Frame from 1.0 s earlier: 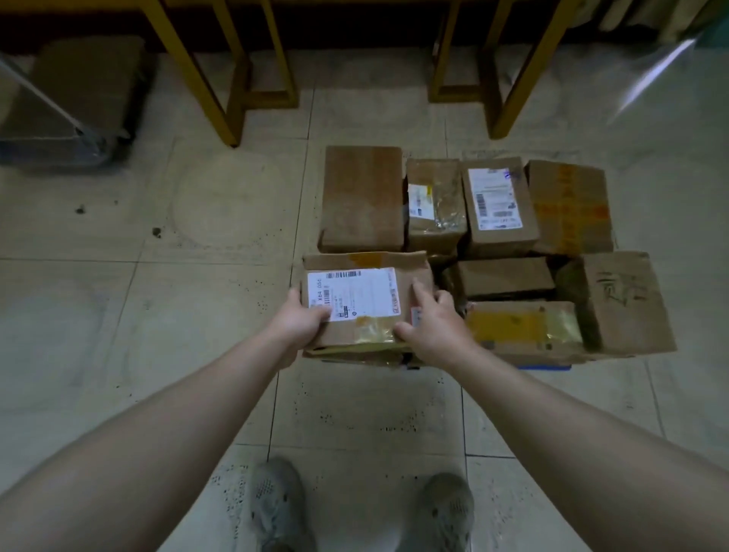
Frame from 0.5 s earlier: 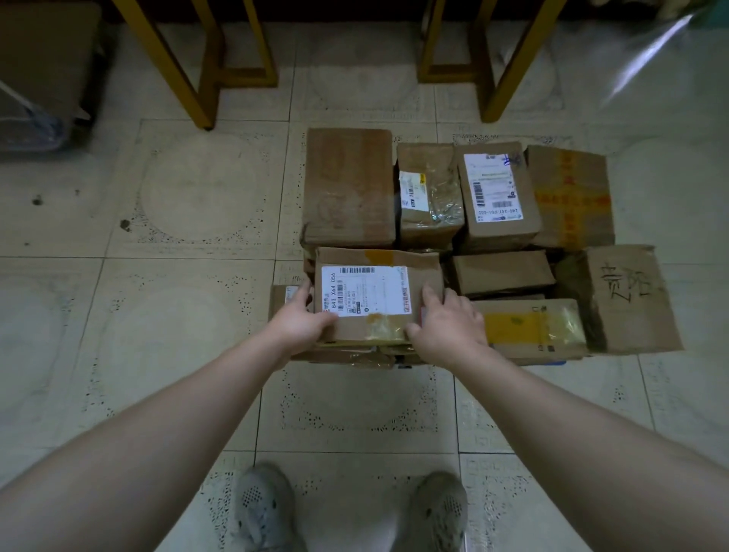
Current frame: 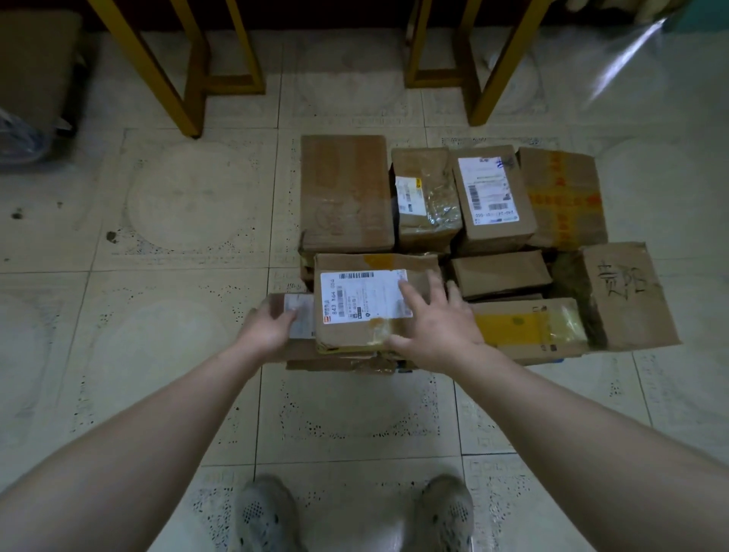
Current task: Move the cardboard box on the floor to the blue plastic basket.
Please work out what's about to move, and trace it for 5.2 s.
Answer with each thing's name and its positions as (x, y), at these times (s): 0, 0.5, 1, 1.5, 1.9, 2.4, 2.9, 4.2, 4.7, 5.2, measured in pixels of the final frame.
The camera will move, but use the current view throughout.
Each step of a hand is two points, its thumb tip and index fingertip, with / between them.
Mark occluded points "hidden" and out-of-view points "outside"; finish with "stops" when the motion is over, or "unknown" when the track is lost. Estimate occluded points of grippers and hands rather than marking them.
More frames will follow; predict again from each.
cardboard box with white shipping label and small red-bordered sticker: (377, 300) (366, 306) (359, 309) (366, 299) stops
left hand: (296, 304)/(279, 292) (302, 309)/(289, 297) (288, 303)/(272, 296) (437, 265)/(393, 211) (582, 272)/(537, 210) (541, 201)/(518, 154) (528, 221)/(503, 178) (446, 214)/(433, 185) (359, 209)/(331, 174) (349, 226)/(323, 183)
right hand: (380, 334)/(402, 272) (367, 345)/(379, 288) (374, 351)/(393, 290) (611, 335)/(640, 272) outside (602, 190)/(617, 161) (566, 232)/(563, 190) (485, 234)/(471, 193) (410, 220)/(408, 177) (391, 251)/(396, 199)

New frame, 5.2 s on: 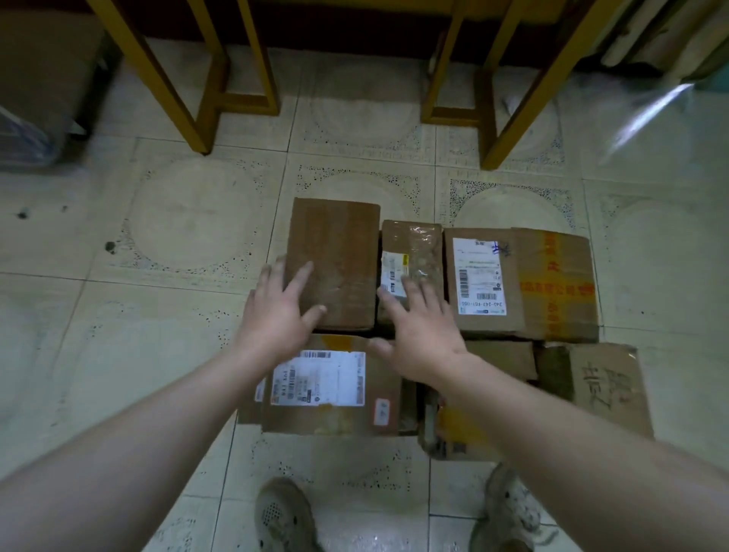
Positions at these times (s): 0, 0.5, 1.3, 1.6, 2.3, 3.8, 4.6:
left hand: (326, 302)/(305, 254) (304, 420)/(289, 352) (266, 355)/(253, 343) (261, 364)/(253, 350) (334, 417)/(317, 344) (543, 460)/(564, 386) (518, 457)/(551, 396)
right hand: (366, 335)/(378, 278) (352, 422)/(351, 370) (328, 428)/(341, 373) (325, 434)/(336, 382) (395, 464)/(424, 390) (642, 479)/(651, 402) (597, 465)/(602, 413)

